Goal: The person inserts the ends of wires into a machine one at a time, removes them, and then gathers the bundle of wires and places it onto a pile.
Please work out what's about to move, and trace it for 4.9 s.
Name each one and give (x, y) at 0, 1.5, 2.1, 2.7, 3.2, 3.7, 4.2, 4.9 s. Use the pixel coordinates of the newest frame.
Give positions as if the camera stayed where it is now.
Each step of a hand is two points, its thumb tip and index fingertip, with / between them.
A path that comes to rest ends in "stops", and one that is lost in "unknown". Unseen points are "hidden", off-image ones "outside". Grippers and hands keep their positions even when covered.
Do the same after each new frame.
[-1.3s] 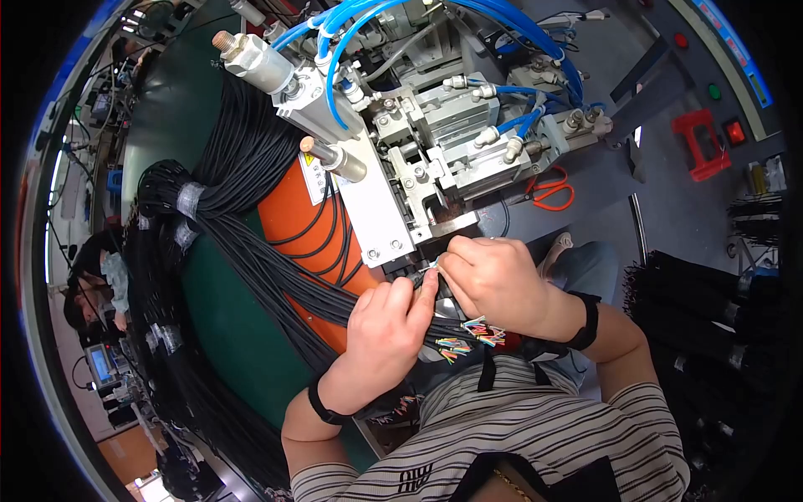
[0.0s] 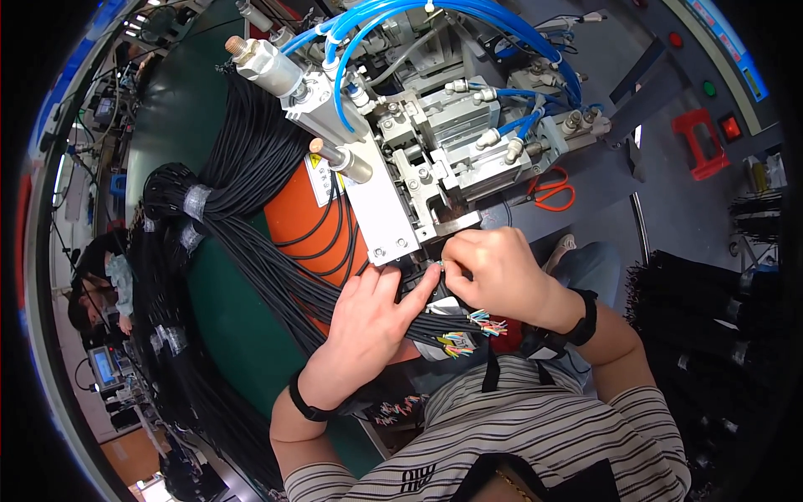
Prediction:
left hand: (397, 318)/(431, 270) (429, 297)/(430, 276) (427, 310)/(436, 281) (435, 297)/(430, 285) (437, 302)/(430, 286) (437, 315)/(439, 292) (416, 317)/(427, 269) (413, 316)/(425, 272)
right hand: (448, 258)/(452, 254) (449, 267)/(436, 266) (449, 283)/(432, 275) (453, 278)/(436, 264) (454, 277)/(441, 276) (451, 288)/(449, 285) (452, 271)/(457, 263) (452, 272)/(451, 264)

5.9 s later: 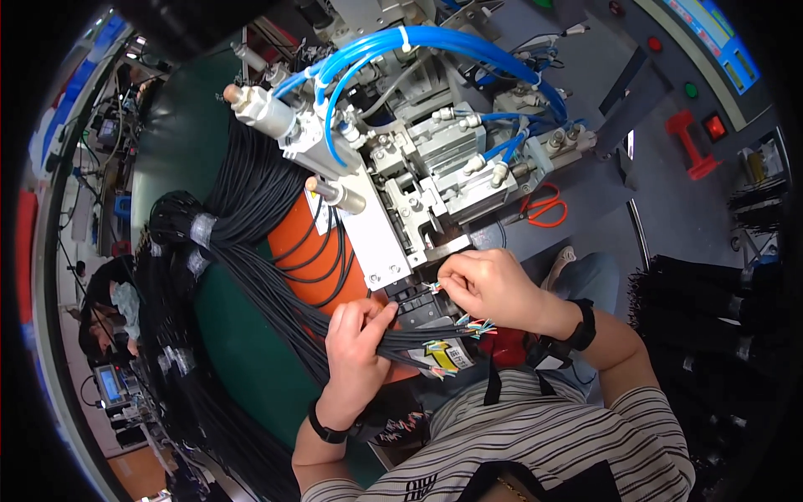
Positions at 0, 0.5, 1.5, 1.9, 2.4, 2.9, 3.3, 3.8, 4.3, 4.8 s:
left hand: (391, 334)/(394, 297) (418, 327)/(407, 313) (431, 325)/(423, 317) (438, 328)/(426, 315) (428, 326)/(425, 314) (415, 337)/(423, 291) (417, 332)/(432, 292) (420, 330)/(434, 289) (389, 336)/(394, 301) (421, 325)/(416, 308)
right hand: (447, 285)/(445, 275) (436, 308)/(429, 301) (432, 313)/(423, 293) (448, 302)/(432, 298) (444, 298)/(446, 295) (448, 295)/(448, 285) (450, 294)/(447, 285) (443, 291)/(447, 285) (447, 291)/(444, 279) (431, 306)/(424, 298)

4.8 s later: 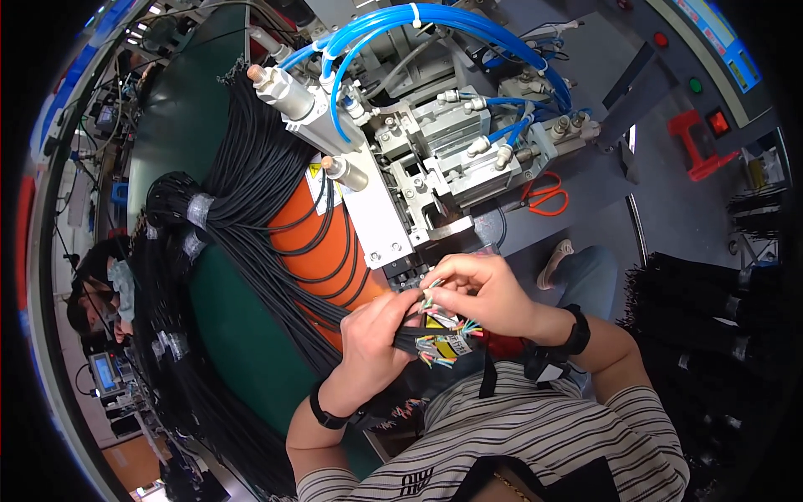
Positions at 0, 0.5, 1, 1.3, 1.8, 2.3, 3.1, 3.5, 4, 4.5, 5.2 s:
left hand: (421, 310)/(416, 293) (429, 336)/(421, 301) (423, 324)/(421, 299) (430, 325)/(427, 305) (416, 322)/(425, 296) (417, 320)/(429, 276) (422, 316)/(434, 275) (418, 310)/(431, 272) (406, 310)/(404, 287) (419, 316)/(424, 287) (430, 302)/(422, 296)
right hand: (431, 291)/(424, 283) (435, 293)/(417, 289) (441, 292)/(422, 276) (443, 295)/(425, 295) (440, 288)/(440, 284) (449, 277)/(447, 268) (452, 278)/(450, 269) (451, 269)/(450, 264) (429, 295)/(424, 281) (445, 279)/(434, 276) (447, 285)/(428, 274)

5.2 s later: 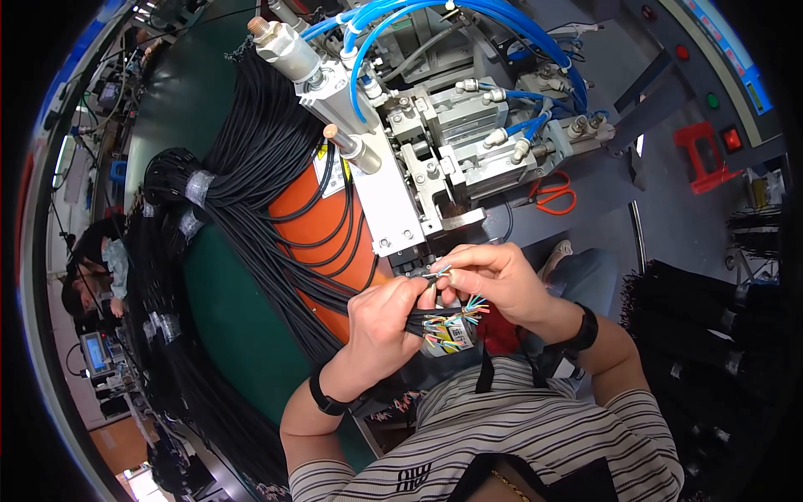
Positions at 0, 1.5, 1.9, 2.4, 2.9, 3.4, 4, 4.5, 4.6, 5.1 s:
left hand: (433, 293)/(426, 287) (424, 301)/(438, 262) (385, 303)/(394, 267) (408, 303)/(408, 271) (427, 305)/(429, 281) (429, 303)/(428, 282) (428, 304)/(429, 282) (423, 302)/(423, 283) (425, 303)/(425, 283) (435, 313)/(433, 290)
right hand: (451, 277)/(432, 265) (452, 261)/(455, 254) (458, 272)/(453, 255) (453, 286)/(440, 265) (446, 277)/(432, 273) (459, 256)/(435, 266) (455, 277)/(436, 273) (444, 280)/(437, 275) (448, 273)/(439, 274) (448, 277)/(446, 274)

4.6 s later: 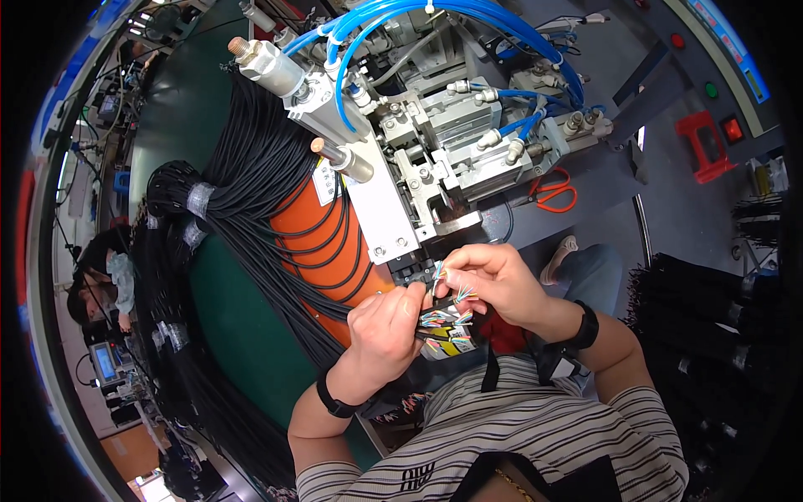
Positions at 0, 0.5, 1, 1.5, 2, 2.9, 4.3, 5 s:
left hand: (425, 307)/(424, 288) (436, 317)/(433, 295) (417, 318)/(429, 273) (422, 314)/(440, 272) (419, 310)/(432, 269) (433, 299)/(427, 288) (428, 313)/(429, 289) (419, 319)/(424, 317)
right hand: (447, 277)/(438, 278) (447, 281)/(445, 278) (453, 271)/(455, 264) (454, 272)/(452, 261) (453, 263)/(451, 256) (454, 265)/(440, 265) (451, 286)/(435, 262) (446, 297)/(428, 292)

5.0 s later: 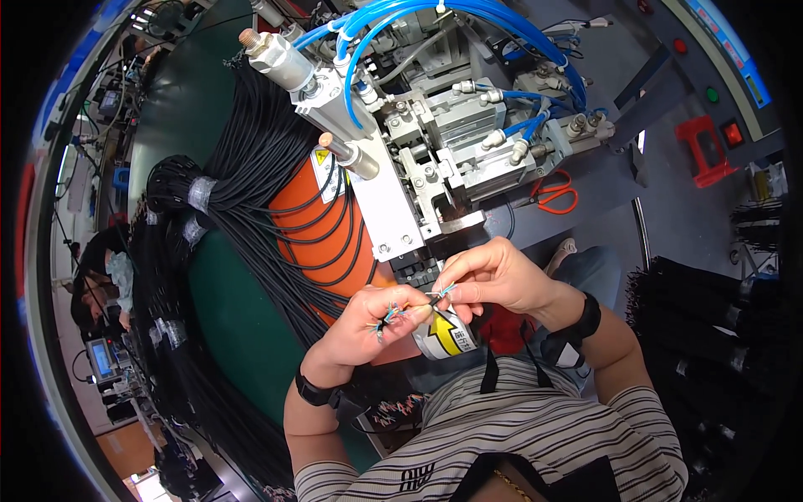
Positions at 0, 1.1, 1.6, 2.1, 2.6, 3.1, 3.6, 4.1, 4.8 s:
left hand: (422, 317)/(425, 316) (418, 315)/(430, 269) (422, 315)/(439, 270) (428, 303)/(439, 262) (398, 303)/(398, 277) (429, 305)/(419, 287) (430, 303)/(430, 281) (428, 299)/(424, 288) (426, 323)/(432, 308)
right hand: (449, 295)/(430, 290) (456, 268)/(460, 262) (452, 268)/(456, 262) (453, 261)/(456, 255) (443, 286)/(438, 276) (452, 263)/(432, 260) (443, 287)/(428, 266) (450, 288)/(435, 265) (448, 291)/(440, 289)

